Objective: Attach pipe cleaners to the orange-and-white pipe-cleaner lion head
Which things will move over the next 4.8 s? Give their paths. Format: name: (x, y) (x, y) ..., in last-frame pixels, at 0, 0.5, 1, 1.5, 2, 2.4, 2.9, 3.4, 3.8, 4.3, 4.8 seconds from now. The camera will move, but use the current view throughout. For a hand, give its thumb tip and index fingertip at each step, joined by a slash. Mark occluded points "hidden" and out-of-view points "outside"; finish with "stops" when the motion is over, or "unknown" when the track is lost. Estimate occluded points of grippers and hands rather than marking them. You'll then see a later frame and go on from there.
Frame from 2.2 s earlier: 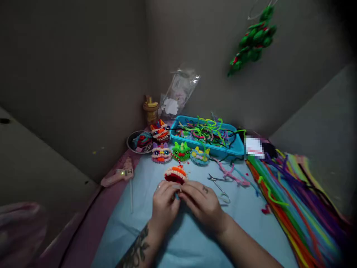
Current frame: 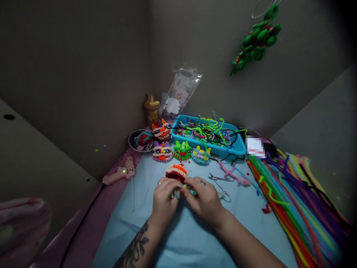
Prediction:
thin translucent stick: hidden (206, 198) (207, 194) (207, 192) (206, 190) (213, 189) hidden hidden hidden hidden (197, 191)
left hand: (179, 188)/(183, 188) (178, 187)/(179, 182) (178, 189)/(177, 180) (179, 190)/(177, 180) (177, 189)/(176, 179) (177, 187)/(175, 178) (175, 192)/(175, 178) (174, 189)/(177, 180) (176, 189)/(180, 185) (173, 195)/(177, 196) (176, 191)/(181, 191)
right hand: (185, 189)/(183, 184) (185, 184)/(181, 185) (186, 182)/(183, 184) (187, 181)/(185, 183) (189, 185)/(186, 187) (195, 183)/(186, 179) (186, 197)/(172, 193) (197, 194)/(182, 186) (201, 190)/(189, 180) (209, 178)/(201, 174) (187, 195)/(179, 193)

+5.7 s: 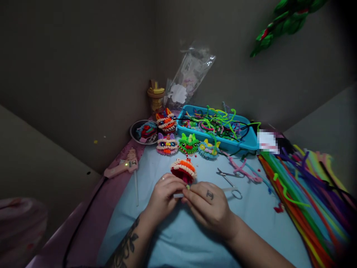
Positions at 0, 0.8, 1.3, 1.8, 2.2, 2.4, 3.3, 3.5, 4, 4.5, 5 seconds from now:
thin translucent stick: (205, 192) (209, 191) (208, 190) (207, 191) (207, 190) (207, 191) (208, 194) (209, 190) (209, 188) stops
left hand: (183, 191)/(187, 193) (185, 192)/(189, 191) (185, 191)/(189, 190) (184, 190)/(187, 191) (182, 190)/(187, 191) (181, 191)/(186, 191) (183, 190)/(185, 187) (182, 187)/(184, 189) (179, 188)/(185, 184) (178, 187)/(183, 183) (182, 191)/(186, 175)
right hand: (187, 198)/(182, 194) (191, 192)/(185, 192) (189, 194)/(180, 188) (190, 193)/(180, 188) (187, 193)/(183, 190) (186, 192)/(182, 190) (191, 184)/(187, 186) (188, 186)/(186, 185) (188, 186)/(184, 185) (192, 188)/(184, 179) (193, 190)/(183, 184)

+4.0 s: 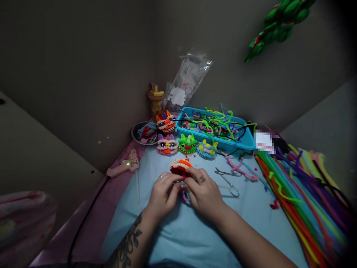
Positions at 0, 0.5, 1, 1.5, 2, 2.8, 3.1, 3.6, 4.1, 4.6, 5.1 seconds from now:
multicolored pipe-cleaner bundle: (185, 193) (185, 192) (186, 193) (191, 187) (188, 186) (174, 177) (181, 175) (175, 179) (177, 178) (176, 174) (180, 179)
thin translucent stick: (207, 185) (208, 185) (209, 185) (226, 188) (230, 183) (223, 178) (223, 180) (214, 178) (204, 177) (194, 175) (198, 173)
left hand: (179, 185)/(184, 181) (178, 184)/(182, 181) (181, 188)/(185, 173) (183, 184)/(181, 169) (180, 198)/(187, 192) (164, 176)/(160, 175) (168, 176)/(171, 172) (168, 175)/(165, 170) (169, 171)/(171, 171) (172, 170)/(175, 171) (179, 175)/(182, 175)
right hand: (187, 184)/(183, 183) (191, 185)/(183, 177) (192, 187)/(183, 181) (204, 180)/(197, 177) (212, 174)/(206, 172) (209, 176)/(202, 173) (205, 176)/(201, 172) (187, 178)/(180, 177) (198, 185)/(183, 176) (185, 178)/(175, 173) (184, 172)/(179, 176)

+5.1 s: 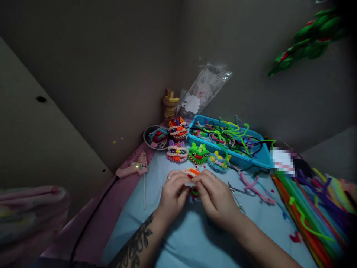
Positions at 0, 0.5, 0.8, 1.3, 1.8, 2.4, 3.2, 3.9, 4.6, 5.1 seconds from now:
multicolored pipe-cleaner bundle: (192, 191) (192, 192) (192, 193) (192, 191) (188, 190) (186, 189) (186, 187) (187, 187) (193, 184) (189, 191)
thin translucent stick: (214, 188) (216, 187) (215, 188) (214, 188) (215, 187) (216, 186) (217, 186) (221, 186) (217, 188) (213, 189)
left hand: (190, 185)/(194, 187) (189, 183)/(193, 186) (190, 185)/(193, 187) (188, 185)/(192, 186) (186, 185)/(188, 178) (186, 186)/(187, 180) (184, 186)/(185, 182) (183, 182)/(181, 180) (182, 182)/(184, 181) (183, 187)/(188, 187)
right hand: (197, 184)/(192, 188) (194, 187)/(193, 185) (196, 184)/(195, 188) (197, 185)/(190, 187) (195, 183)/(192, 184) (195, 184)/(190, 182) (192, 184)/(190, 183) (197, 182)/(190, 180) (209, 182)/(202, 180) (194, 189)/(186, 186)

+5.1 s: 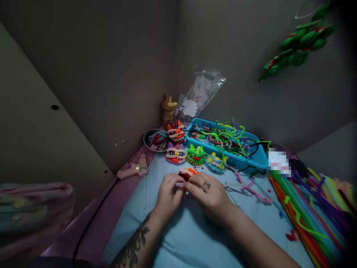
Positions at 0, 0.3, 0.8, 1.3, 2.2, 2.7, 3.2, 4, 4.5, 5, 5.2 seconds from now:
thin translucent stick: (208, 187) (209, 188) (212, 187) (211, 186) (213, 187) (215, 186) (214, 186) (214, 185) (209, 188) (215, 180) (216, 179)
left hand: (181, 187)/(185, 187) (182, 187)/(187, 187) (185, 188)/(190, 187) (185, 187)/(189, 187) (185, 188)/(182, 175) (184, 186)/(181, 173) (183, 188)/(181, 175) (182, 187)/(181, 175) (185, 188)/(184, 175) (188, 187)/(191, 184) (187, 185)/(190, 183)
right hand: (190, 187)/(183, 185) (190, 187)/(185, 186) (190, 185)/(186, 186) (189, 186)/(185, 186) (190, 183)/(186, 180) (187, 181)/(184, 179) (187, 184)/(185, 180) (187, 182)/(183, 179) (196, 183)/(187, 181) (201, 180)/(194, 184) (207, 180)/(200, 183)

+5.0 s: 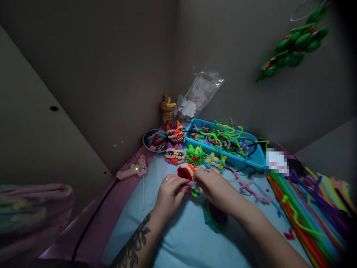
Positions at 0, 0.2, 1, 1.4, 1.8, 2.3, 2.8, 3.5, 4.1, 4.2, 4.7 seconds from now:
multicolored pipe-cleaner bundle: (191, 189) (192, 189) (187, 195) (189, 187) (187, 186) (185, 189) (185, 190) stops
thin translucent stick: (214, 180) (215, 178) hidden hidden hidden (196, 173) (205, 170) hidden hidden hidden (210, 175)
left hand: (187, 187)/(190, 184) (186, 185)/(189, 183) (176, 202)/(175, 191) (178, 186)/(180, 184) (180, 181)/(179, 173) (180, 182)/(174, 170) (179, 187)/(178, 174) (181, 183)/(173, 175) stops
right hand: (200, 180)/(193, 184) (206, 180)/(199, 183) (206, 174)/(199, 172) (204, 178)/(195, 176) (193, 182)/(182, 183) (184, 180)/(179, 183) (183, 183)/(181, 185) (183, 181)/(180, 181) (183, 180)/(182, 182) (183, 179)/(183, 182) (183, 178)/(182, 179)

